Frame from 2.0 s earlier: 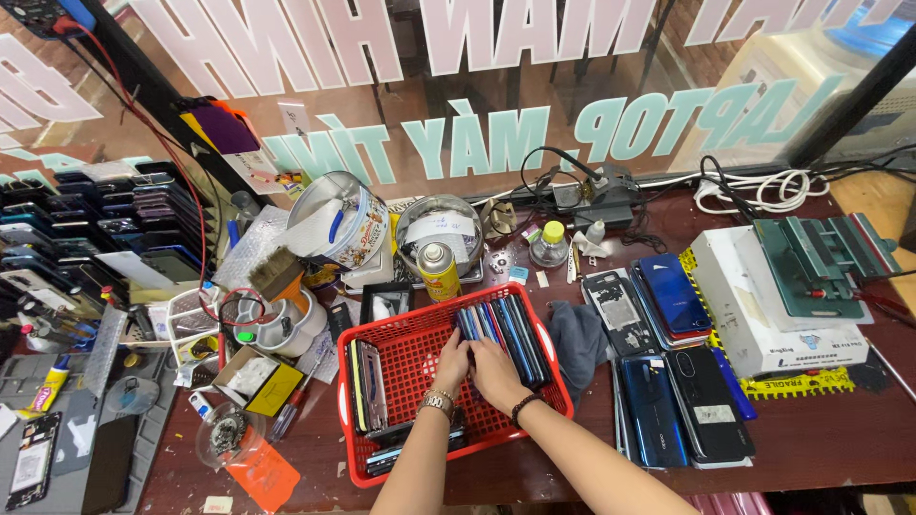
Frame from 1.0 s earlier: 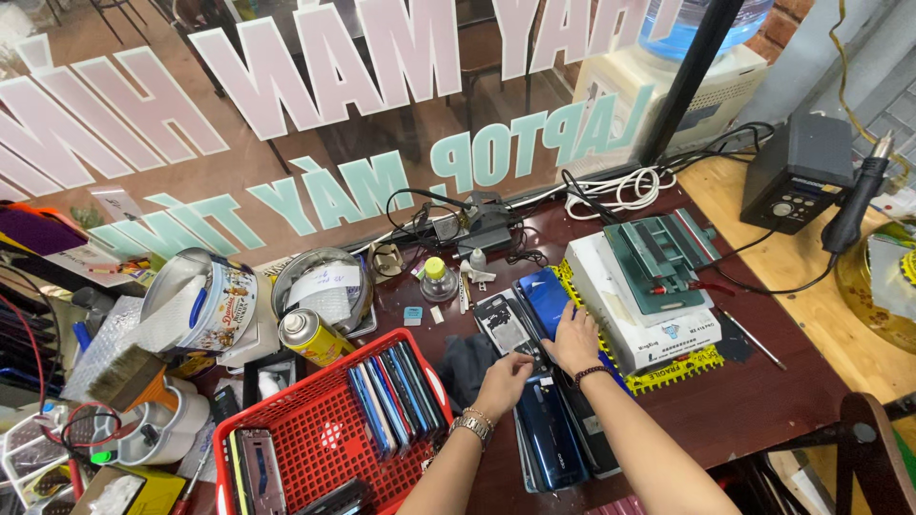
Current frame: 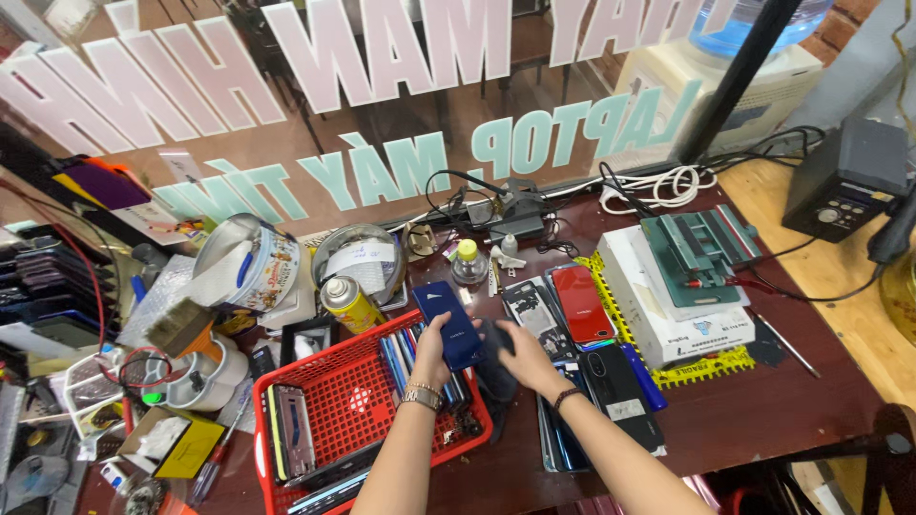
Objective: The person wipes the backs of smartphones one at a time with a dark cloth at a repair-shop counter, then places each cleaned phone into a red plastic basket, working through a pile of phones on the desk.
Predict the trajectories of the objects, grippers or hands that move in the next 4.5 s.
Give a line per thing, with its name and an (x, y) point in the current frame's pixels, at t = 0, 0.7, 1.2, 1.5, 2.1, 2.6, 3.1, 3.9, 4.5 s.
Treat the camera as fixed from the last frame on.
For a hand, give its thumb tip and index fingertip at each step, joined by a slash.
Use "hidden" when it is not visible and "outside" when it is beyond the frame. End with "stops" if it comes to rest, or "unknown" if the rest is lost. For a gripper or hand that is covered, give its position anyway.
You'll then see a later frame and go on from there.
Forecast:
dark gray cloth: (495, 360) (453, 326) (484, 298) (471, 330) (480, 341) (473, 299) (457, 321) (495, 367) (495, 367)
bright blue phone back: (448, 323) (459, 325) (467, 326) (440, 297) (421, 315) (455, 345) (415, 317) (399, 363) (415, 348)
left hand: (448, 311)/(471, 309) (455, 309)/(487, 321) (487, 338)/(487, 342) (448, 293)/(434, 291) (416, 296)/(396, 295) (460, 325)/(462, 311) (417, 306)/(414, 294) (415, 358)/(408, 339) (428, 337)/(416, 322)
right hand: (493, 348)/(495, 314) (463, 332)/(457, 298) (490, 278)/(493, 266) (476, 321)/(470, 310) (483, 322)/(479, 316) (474, 302)/(488, 274) (484, 327)/(483, 297) (420, 385)/(416, 350) (486, 324)/(493, 311)

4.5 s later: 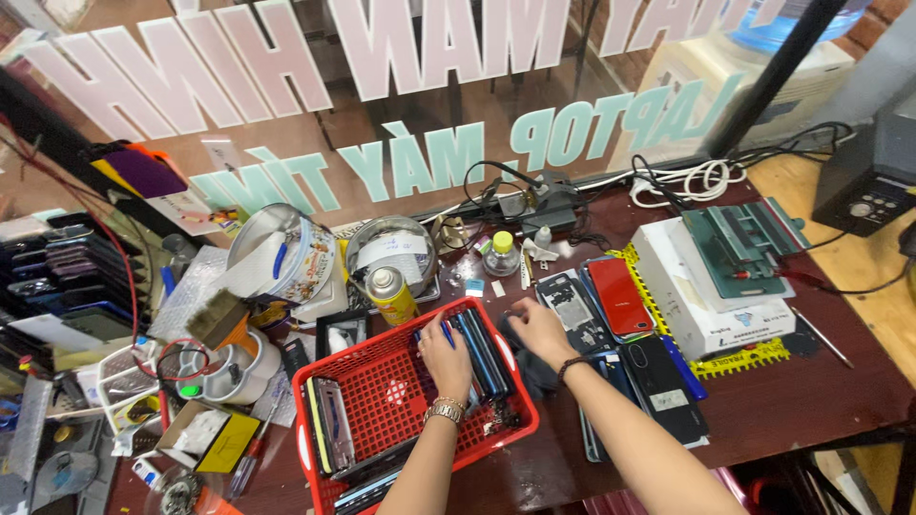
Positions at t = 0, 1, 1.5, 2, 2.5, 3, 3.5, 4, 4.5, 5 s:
dark gray cloth: (530, 360) (530, 360) (521, 360) (499, 319) (550, 272) (521, 299) (529, 350) (548, 376) stops
red phone back: (618, 296) (537, 302) (480, 337) (492, 362) (529, 340) (502, 324) (481, 306) (497, 307) (517, 316) (501, 308)
left hand: (452, 330)/(440, 315) (474, 304)/(523, 316) (454, 334)/(479, 314) (459, 315)/(488, 316) (526, 329)/(529, 310) (476, 297)/(507, 293) (447, 285)/(477, 279) (498, 298)/(469, 291) (513, 298)/(515, 314) (514, 295)/(476, 295)
right hand: (510, 317)/(516, 305) (555, 345)/(548, 280) (509, 358)/(501, 316) (500, 355)/(501, 328) (542, 281)/(550, 266) (511, 327)/(503, 303) (524, 351)/(524, 328) (512, 330)/(507, 318) (534, 337)/(522, 321) (577, 333)/(573, 322)

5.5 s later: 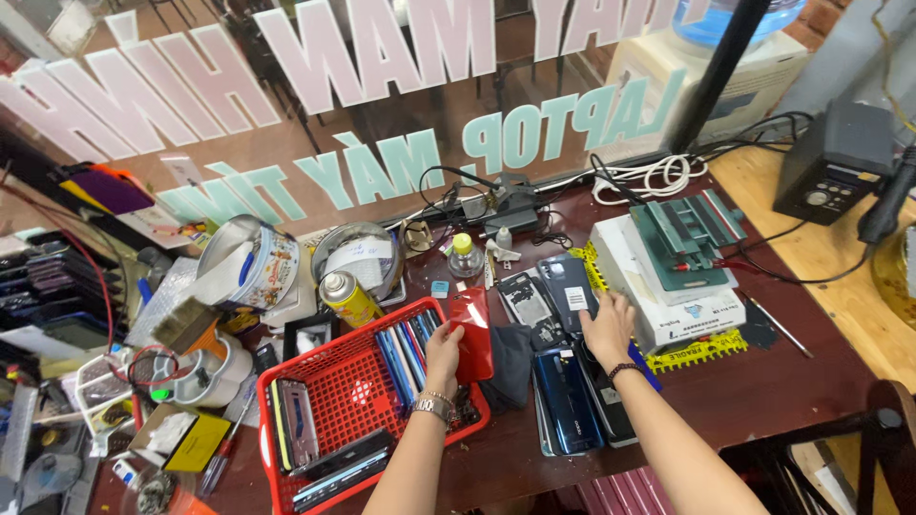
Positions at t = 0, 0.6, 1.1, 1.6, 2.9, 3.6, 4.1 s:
dark gray cloth: (511, 365) (511, 365) (511, 365) (511, 365) (511, 365) (459, 321) (463, 296)
red phone back: (471, 333) (406, 358) (413, 359) hidden hidden hidden hidden
dark phone back with barcode label: (570, 293) (583, 291) (583, 291) (583, 291) (495, 306) (443, 300) hidden
left hand: (461, 324)/(454, 316) (403, 357)/(393, 350) (416, 360)/(405, 345) (416, 338)/(396, 322) (484, 300)/(491, 290) (439, 315)/(453, 308) (480, 327)/(489, 312)
right hand: (576, 302)/(593, 282) (423, 379)/(418, 347) (430, 388)/(422, 367) (485, 329)/(489, 319) (506, 338)/(525, 298) (477, 349)/(475, 310) (478, 301)/(489, 269)

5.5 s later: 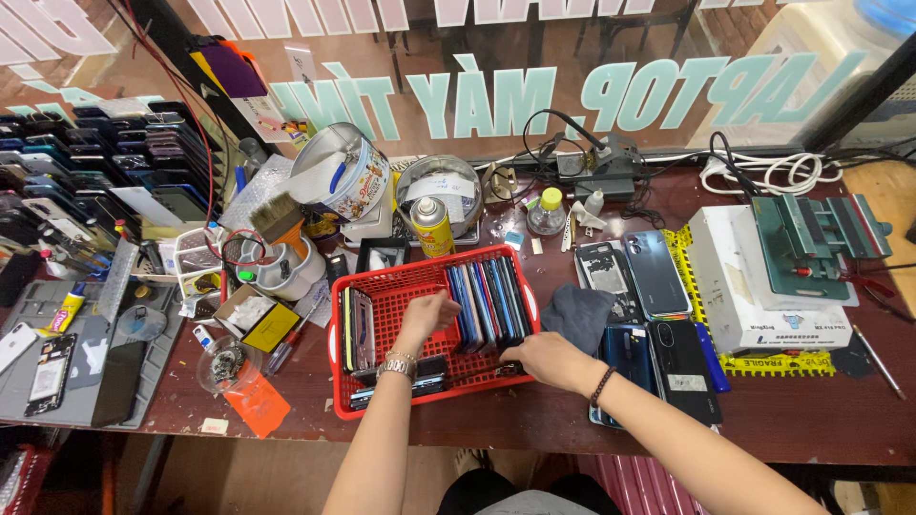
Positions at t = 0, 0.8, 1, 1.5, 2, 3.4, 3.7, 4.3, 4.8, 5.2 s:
gray-blue phone back: (654, 272) (654, 272) (645, 265) (636, 269) (554, 264) (549, 297) (550, 305) (496, 287) (492, 308) (509, 306)
left hand: (443, 289)/(459, 306) (504, 342)/(493, 364) (544, 308)/(541, 335) (561, 309)/(564, 318) (535, 260)/(542, 257) (542, 239)/(545, 251) (537, 243)/(542, 249) (478, 234)/(483, 238) (470, 260)/(478, 266) (492, 262)/(500, 270)
right hand: (525, 363)/(504, 358) (518, 342)/(526, 346) (602, 287)/(620, 271) (609, 305)/(654, 280) (556, 296)/(580, 263) (560, 258)/(564, 250) (556, 264)/(559, 256) (547, 265)/(544, 271) (536, 282)/(533, 281) (535, 306)/(544, 295)

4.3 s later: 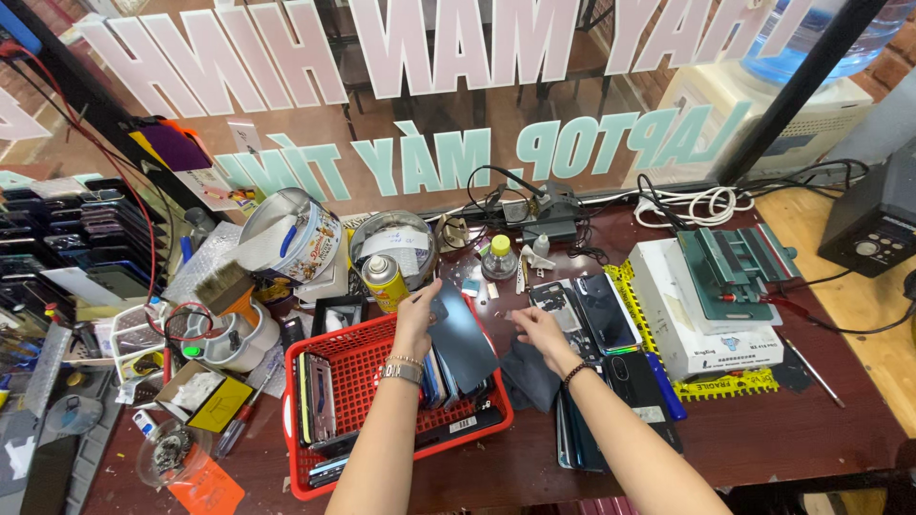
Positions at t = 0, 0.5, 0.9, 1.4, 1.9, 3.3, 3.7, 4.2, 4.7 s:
dark gray cloth: (530, 375) (530, 375) (530, 375) (534, 361) (469, 286) (536, 369) stops
gray-blue phone back: (458, 336) (456, 361) (473, 360) (472, 343) hidden (453, 436) (458, 419) hidden hidden
left hand: (439, 282)/(444, 285) (433, 309)/(442, 314) (455, 309)/(464, 316) (434, 296)/(461, 292) (464, 285)/(481, 282) (436, 354)/(440, 366) (457, 423)/(453, 427) (494, 367)/(491, 390) (537, 354)/(538, 363)
right hand: (509, 306)/(507, 313) (501, 324)/(498, 323) (503, 347)/(511, 336) (524, 404)/(516, 355) (480, 310)/(484, 273) (491, 401)/(477, 396) (473, 428)/(483, 426) (575, 323)/(598, 303) (578, 348)/(614, 318)

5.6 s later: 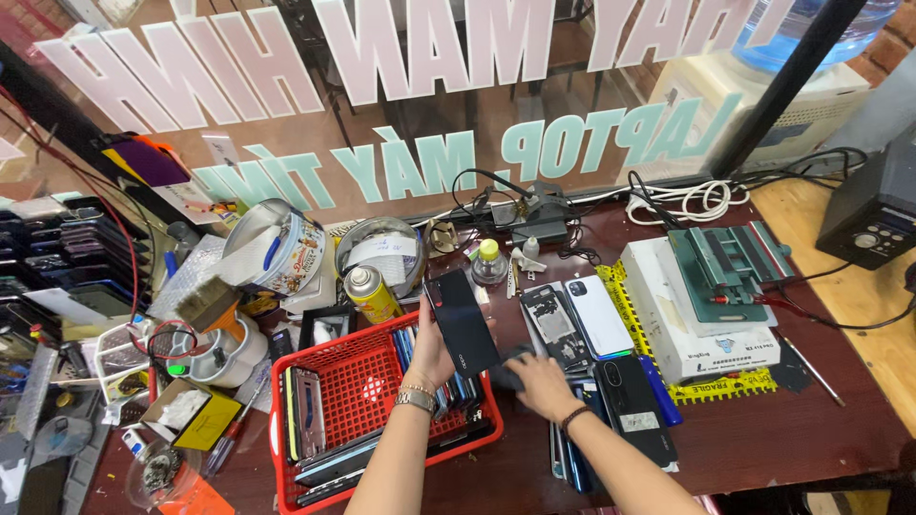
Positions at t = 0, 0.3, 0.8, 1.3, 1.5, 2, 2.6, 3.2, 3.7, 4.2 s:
dark gray cloth: (512, 370) (468, 291) (482, 313) (502, 359) stops
glossy dark navy phone back: (461, 322) (463, 307) (466, 286) (442, 324) (416, 335) (411, 371) (406, 366) hidden hidden hidden
white phone back: (598, 315) (598, 315) (598, 315) (598, 315) (598, 315) (598, 315) (598, 315) (598, 315) (588, 308) (579, 303)
left hand: (424, 297)/(478, 304) (441, 295)/(480, 291) (445, 293)/(486, 290) (411, 294)/(444, 292) (396, 312)/(402, 313) (411, 373)/(411, 376) (417, 386)/(413, 383) (417, 340)/(404, 326) (544, 346)/(544, 341) (545, 330)/(551, 330)
right hand: (518, 391)/(505, 356) (470, 318)/(473, 280) (488, 343)/(485, 306) (487, 329)/(484, 318) (442, 344)/(443, 331) (429, 371)/(430, 339) (434, 381)/(428, 357) (515, 330)/(525, 315) (573, 349)/(609, 319) (564, 347)/(598, 311)

